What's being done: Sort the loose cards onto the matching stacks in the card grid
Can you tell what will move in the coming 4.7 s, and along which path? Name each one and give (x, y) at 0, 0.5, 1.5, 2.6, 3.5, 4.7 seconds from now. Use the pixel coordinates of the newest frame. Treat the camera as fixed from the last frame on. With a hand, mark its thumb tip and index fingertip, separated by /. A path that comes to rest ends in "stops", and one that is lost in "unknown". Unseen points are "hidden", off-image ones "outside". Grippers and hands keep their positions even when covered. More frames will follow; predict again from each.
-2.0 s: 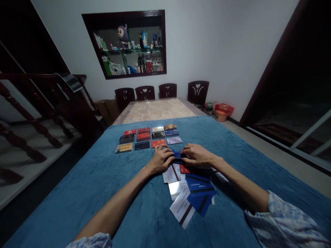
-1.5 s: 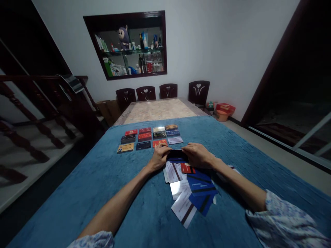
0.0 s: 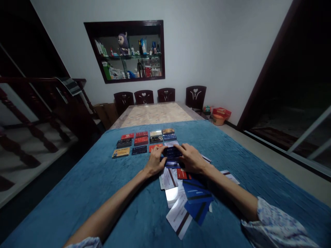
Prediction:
blue bank card: (172, 152) (172, 143) (169, 136) stops
white bank card: (205, 160) (205, 160) (205, 160) (205, 160) (205, 160) (216, 160)
left hand: (164, 158)/(168, 148) (166, 151)/(169, 140) (164, 141)/(167, 137) (165, 140)/(166, 137) (190, 156)/(193, 156) (209, 165)/(212, 164)
right hand: (182, 161)/(173, 146) (180, 149)/(175, 139) (174, 138)/(173, 134) (176, 139)/(174, 136) (203, 150)/(199, 150) (223, 161)/(204, 152)

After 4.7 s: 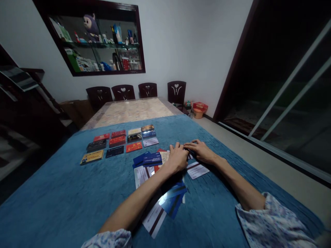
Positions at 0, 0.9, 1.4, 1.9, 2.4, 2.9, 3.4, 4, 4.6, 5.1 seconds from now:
white bank card: (190, 154) (191, 152) (189, 148) (187, 148) (183, 146) (164, 141) (152, 141) (151, 142) stops
left hand: (185, 159)/(188, 158) (190, 157)/(186, 158) (179, 148)/(182, 150) (178, 151)/(182, 146) (176, 151)/(177, 147) (159, 147)/(160, 141) (148, 146)/(148, 143) (147, 148)/(146, 145) (146, 147)/(147, 145) (144, 153)/(147, 149)
right hand: (197, 154)/(181, 147) (195, 150)/(190, 150) (195, 146)/(189, 143) (193, 151)/(187, 142) (188, 151)/(184, 141) (171, 145)/(167, 137) (159, 143)/(155, 138) (158, 144)/(154, 140) (159, 144)/(154, 142) (160, 146)/(155, 142)

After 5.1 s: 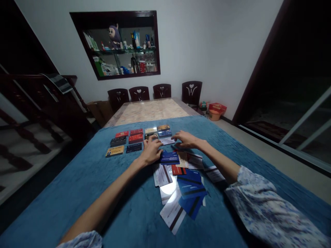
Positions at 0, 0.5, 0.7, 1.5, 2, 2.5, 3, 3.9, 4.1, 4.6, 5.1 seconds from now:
blue bank card: (170, 158) (169, 158) (169, 158) (167, 154) (166, 149) (166, 149) (166, 143) (164, 132) stops
left hand: (162, 150)/(164, 146) (163, 165)/(165, 161) (163, 166)/(165, 163) (160, 152)/(164, 155) (158, 153)/(165, 148) (158, 154)/(163, 145) (161, 150)/(163, 139) (159, 137)/(160, 133) stops
right hand: (177, 145)/(171, 141) (176, 164)/(172, 156) (177, 166)/(172, 158) (175, 151)/(175, 155) (175, 152)/(170, 145) (175, 153)/(169, 142) (174, 149)/(170, 138) (170, 136)/(168, 130) stops

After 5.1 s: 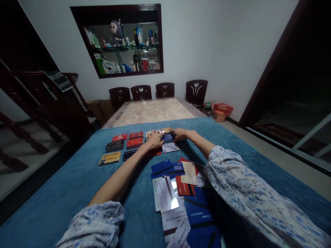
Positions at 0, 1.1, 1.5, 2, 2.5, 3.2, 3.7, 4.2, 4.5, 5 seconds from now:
white bank card: (167, 193) (167, 193) (171, 199) (154, 194) (148, 196) (145, 194) (144, 188) (145, 184) (144, 179) (160, 160)
left hand: (162, 142)/(164, 137) (162, 169)/(165, 165) (168, 208)/(177, 195) (143, 212)/(158, 206) (143, 207)/(144, 201) (131, 196)/(140, 187) (132, 196)/(139, 182) (134, 193)/(138, 175) (137, 188)/(140, 170) (155, 167)/(158, 154)
right hand: (174, 142)/(171, 136) (173, 152)/(167, 150) (166, 170)/(158, 171) (163, 187)/(155, 187) (159, 196)/(156, 192) (155, 179)/(151, 181) (156, 182)/(148, 175) (156, 183)/(146, 170) (157, 181)/(150, 165) (171, 164)/(165, 150)

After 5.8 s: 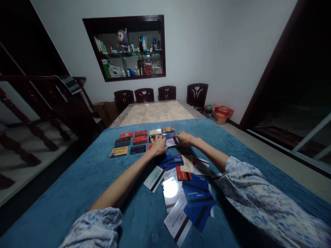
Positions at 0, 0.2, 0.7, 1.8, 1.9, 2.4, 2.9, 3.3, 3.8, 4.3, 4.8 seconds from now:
pale gray-green bank card: (154, 178) (154, 178) (154, 178) (154, 178) (154, 178) (154, 178) (155, 183) (154, 182) (147, 173) stops
left hand: (166, 148)/(167, 144) (166, 148)/(167, 145) (168, 149)/(167, 145) (162, 156)/(163, 151) (160, 158)/(162, 152) (153, 171)/(156, 165) (156, 193)/(153, 183) (151, 192)/(150, 190) (138, 178)/(145, 170) (139, 180)/(142, 171) (140, 182)/(142, 169)
right hand: (177, 146)/(174, 141) (178, 146)/(174, 141) (178, 147)/(175, 143) (175, 148)/(170, 145) (173, 150)/(167, 147) (164, 164)/(157, 162) (164, 179)/(155, 176) (162, 178)/(154, 177) (157, 169)/(150, 163) (157, 173)/(150, 163) (156, 175)/(149, 163)

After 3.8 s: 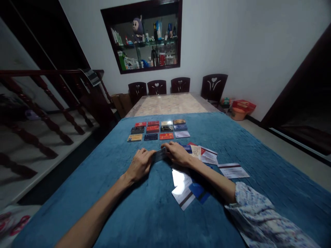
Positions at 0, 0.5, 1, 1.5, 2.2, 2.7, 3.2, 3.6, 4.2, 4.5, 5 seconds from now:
pale gray-green bank card: (159, 155) (158, 155) (158, 155) (168, 143) (180, 133) stops
left hand: (151, 159)/(157, 153) (151, 161)/(154, 154) (152, 162)/(154, 152) (161, 150)/(165, 140) (175, 138)/(176, 133) (176, 138)/(176, 136) (176, 138)/(176, 136) (176, 137)/(177, 134) (168, 149)/(171, 144) (169, 153)/(171, 147) (169, 153)/(171, 149)
right hand: (167, 154)/(161, 148) (167, 157)/(161, 148) (166, 159)/(161, 148) (176, 147)/(171, 138) (187, 137)/(184, 133) (188, 138)/(186, 134) (188, 137)/(185, 136) (189, 137)/(185, 131) (183, 143)/(178, 138) (181, 150)/(176, 146) (181, 151)/(176, 147)

